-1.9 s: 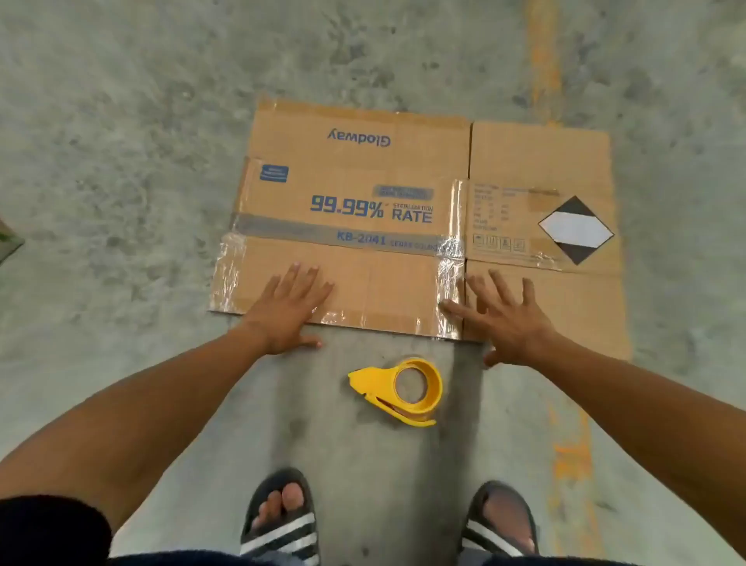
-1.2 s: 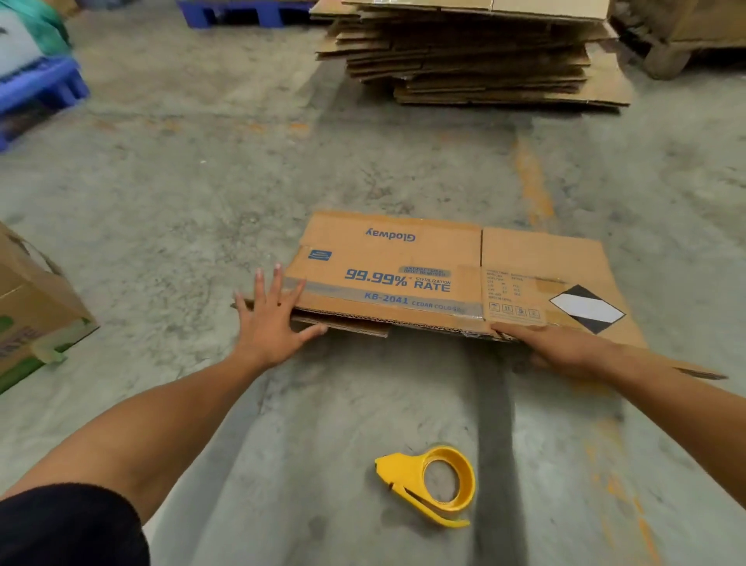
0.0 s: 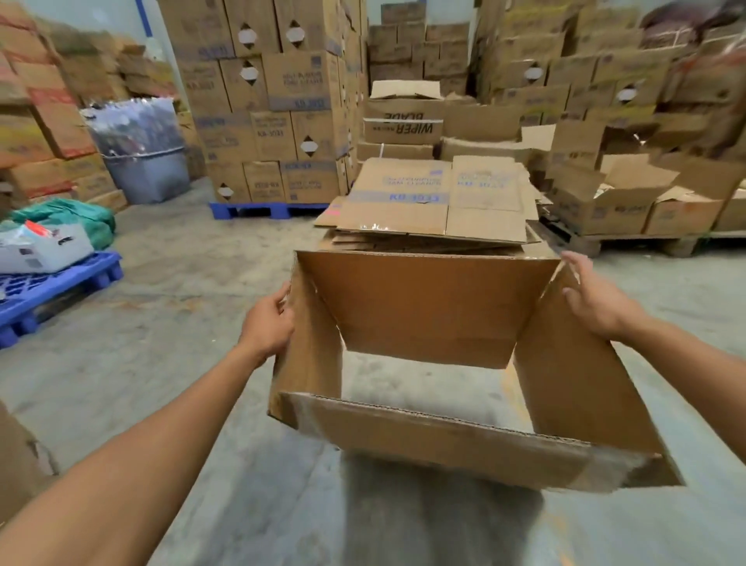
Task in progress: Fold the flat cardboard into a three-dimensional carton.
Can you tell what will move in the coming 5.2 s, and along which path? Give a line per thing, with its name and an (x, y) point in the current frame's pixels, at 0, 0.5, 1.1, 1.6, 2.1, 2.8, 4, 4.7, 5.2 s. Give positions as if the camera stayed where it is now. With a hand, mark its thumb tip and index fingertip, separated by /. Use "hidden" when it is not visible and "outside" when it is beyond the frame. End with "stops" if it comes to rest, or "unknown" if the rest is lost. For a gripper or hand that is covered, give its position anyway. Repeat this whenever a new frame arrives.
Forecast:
brown cardboard carton: (455, 373) (434, 444) (432, 451) (427, 467) (429, 465) (439, 468) (436, 468) (451, 533) (466, 531)
left hand: (297, 304)/(292, 279) (284, 349)/(297, 332) (322, 408)/(298, 325) (334, 437)/(311, 330) (392, 385)/(363, 341) (404, 456)/(383, 445) (358, 425)/(346, 398) (368, 454)/(353, 425) (372, 468)/(366, 430)
right hand: (565, 291)/(560, 257) (554, 332)/(549, 319) (528, 351)/(524, 309) (477, 351)/(498, 317) (470, 433)/(468, 415) (446, 344)/(461, 323) (506, 411)/(506, 391) (478, 446)/(480, 436) outside

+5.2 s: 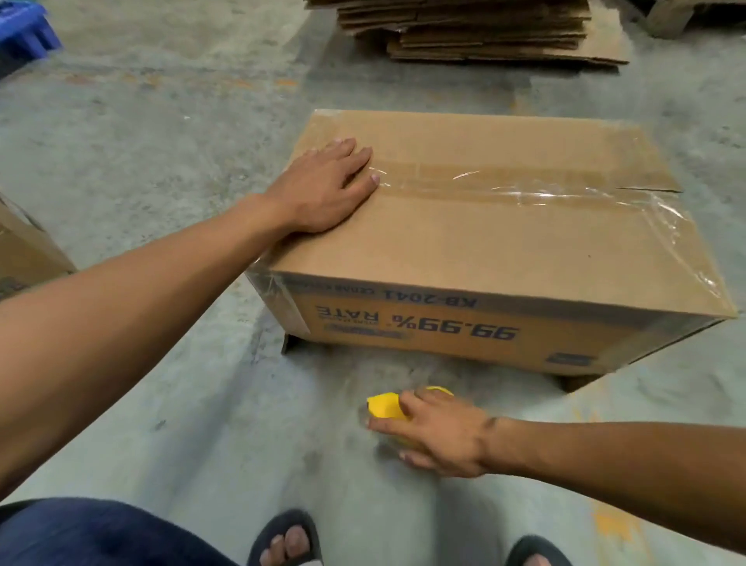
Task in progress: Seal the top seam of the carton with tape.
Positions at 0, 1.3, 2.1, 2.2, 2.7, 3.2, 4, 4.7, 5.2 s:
brown cardboard carton: (478, 245) (478, 278) (465, 260) stops
yellow tape cutter with tape roll: (402, 405) (418, 138) (604, 99) (606, 92) (602, 89) (599, 85) (631, 92) (485, 116) (395, 136)
left hand: (374, 177)/(367, 147) (339, 97)/(357, 99) outside/(523, 77) (531, 18)/(518, 92) (532, 131)/(539, 159) (544, 147)/(550, 140) (545, 130)/(545, 141) (330, 115)/(330, 115) (274, 127)/(267, 147)
right hand: (403, 446)/(369, 413) (405, 63)/(337, 21) outside (621, 0)/(554, 9) outside outside outside/(645, 3) (472, 62)/(425, 60) (351, 104)/(333, 103)

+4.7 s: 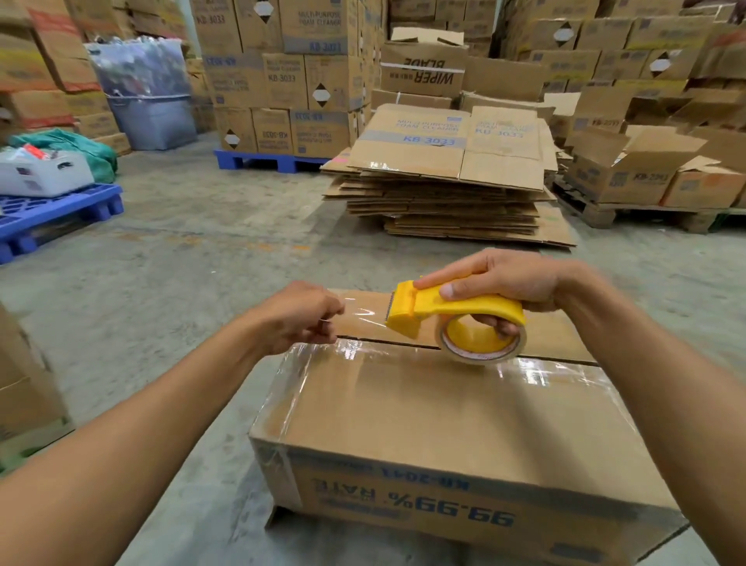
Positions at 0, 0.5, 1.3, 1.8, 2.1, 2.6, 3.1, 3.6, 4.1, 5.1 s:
brown cardboard carton: (460, 420) (460, 420) (460, 420) (460, 420) (460, 420) (460, 420) (450, 413) (451, 416) (474, 438) (494, 468)
yellow tape cutter with tape roll: (460, 319) (390, 324) (380, 331) (376, 334) (377, 332) (378, 333) (378, 333) (379, 334) (396, 345) (418, 409)
left hand: (341, 308)/(342, 310) (295, 310)/(288, 326) (296, 334)/(286, 345) (302, 331)/(293, 343) (301, 324)/(293, 342) (300, 301)/(298, 274) (304, 323)/(303, 299) (319, 354)/(324, 315) (341, 368)/(332, 331) (373, 439)/(358, 398)
right hand: (446, 294)/(414, 285) (359, 308)/(345, 303) (344, 320)/(333, 314) (341, 324)/(328, 317) (342, 324)/(329, 317) (342, 325)/(329, 318) (342, 323)/(329, 317) (344, 322)/(331, 318) (370, 342)/(349, 327) (384, 413)/(373, 402)

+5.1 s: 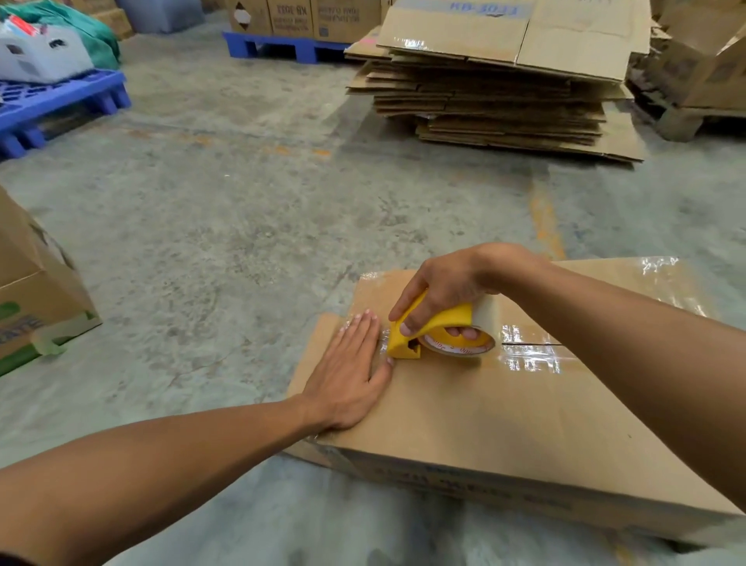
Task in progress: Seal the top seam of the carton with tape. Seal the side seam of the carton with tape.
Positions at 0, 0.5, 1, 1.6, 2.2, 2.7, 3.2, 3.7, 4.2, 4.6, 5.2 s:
brown cardboard carton: (513, 391) (518, 398) (534, 428) (548, 422) (555, 421) (560, 419) (537, 412) (605, 418) stops
yellow tape cutter with tape roll: (443, 329) (448, 333) (634, 402) (645, 402) outside outside outside outside outside outside outside
left hand: (390, 356)/(376, 313) (393, 359)/(380, 315) (437, 384)/(419, 331) (552, 412)/(537, 358) (567, 414)/(544, 355) (742, 460)/(738, 410) outside/(738, 476) (732, 236)/(729, 305) outside (639, 305)/(653, 315) (695, 335)/(689, 342)
right hand: (404, 331)/(392, 318) (412, 331)/(399, 320) (610, 403)/(577, 379) (603, 405)/(572, 380) outside outside outside outside outside outside outside

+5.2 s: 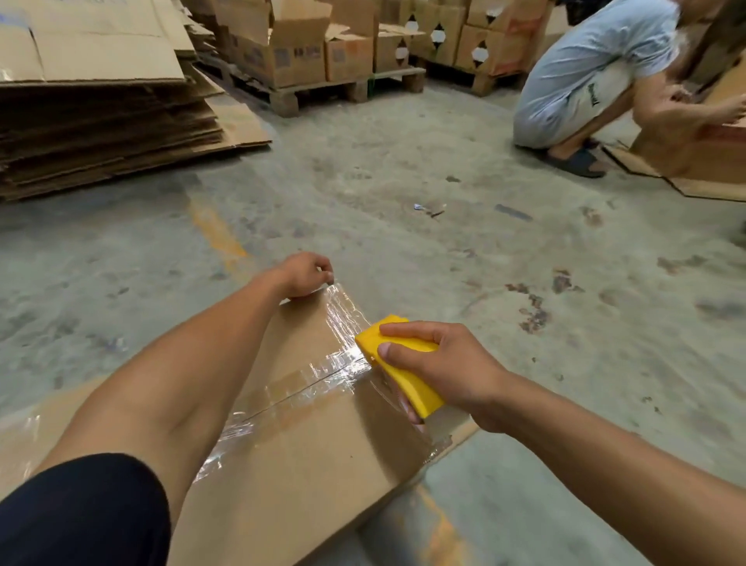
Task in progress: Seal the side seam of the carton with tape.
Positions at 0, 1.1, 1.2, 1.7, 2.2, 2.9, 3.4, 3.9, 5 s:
brown cardboard carton: (268, 438) (268, 438) (268, 438) (242, 457) (252, 473) (250, 493) (229, 468) (231, 499) (293, 390)
yellow tape cutter with tape roll: (402, 371) (392, 375) (393, 376) (401, 383) (528, 564) (530, 563) (516, 411) (311, 317) (209, 325)
left hand: (330, 276)/(332, 283) (314, 245)/(329, 252) (327, 259)/(337, 270) (369, 334)/(392, 321) (376, 349)/(393, 321) (391, 370)/(402, 331) (458, 459)/(447, 451) (330, 551)/(354, 466) (351, 460)/(348, 394)
right hand: (375, 346)/(374, 330) (362, 354)/(363, 336) (364, 353)/(364, 335) (376, 361)/(373, 345) (490, 512)/(472, 491) (483, 534)/(491, 536) (478, 374)/(481, 379) (277, 285)/(276, 283) (166, 291)/(157, 283)

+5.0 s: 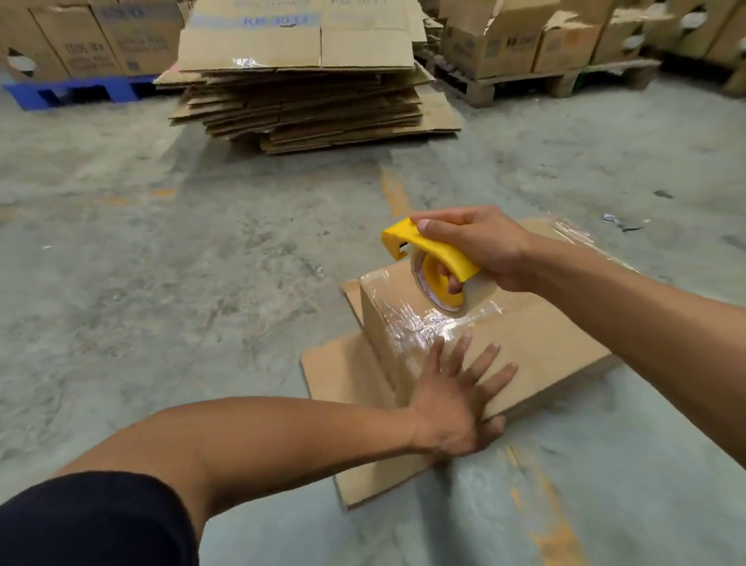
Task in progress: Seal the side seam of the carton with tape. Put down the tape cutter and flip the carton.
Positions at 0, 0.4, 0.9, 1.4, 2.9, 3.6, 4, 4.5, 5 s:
brown cardboard carton: (466, 338) (487, 322) (487, 322) (487, 322) (487, 322) (492, 305) (491, 311) (495, 318) (499, 317)
yellow tape cutter with tape roll: (434, 261) (542, 287) (589, 297) (594, 342) (475, 339) (473, 343) (534, 413) (581, 549) (540, 562)
left hand: (500, 417)/(509, 363) (475, 304)/(486, 314) (504, 287)/(514, 298) (403, 269)/(404, 277) (371, 235)/(365, 229) (402, 259)/(414, 249) (436, 300)/(454, 281) (440, 303)/(456, 280) (513, 401)/(535, 354)
right hand: (417, 226)/(406, 221) (536, 241)/(505, 238) (596, 241)/(536, 241) (577, 298)/(538, 292) (457, 314)/(448, 304) (453, 314)/(444, 308) (504, 377)/(492, 367) (536, 485)/(537, 505) (494, 519)/(489, 520)

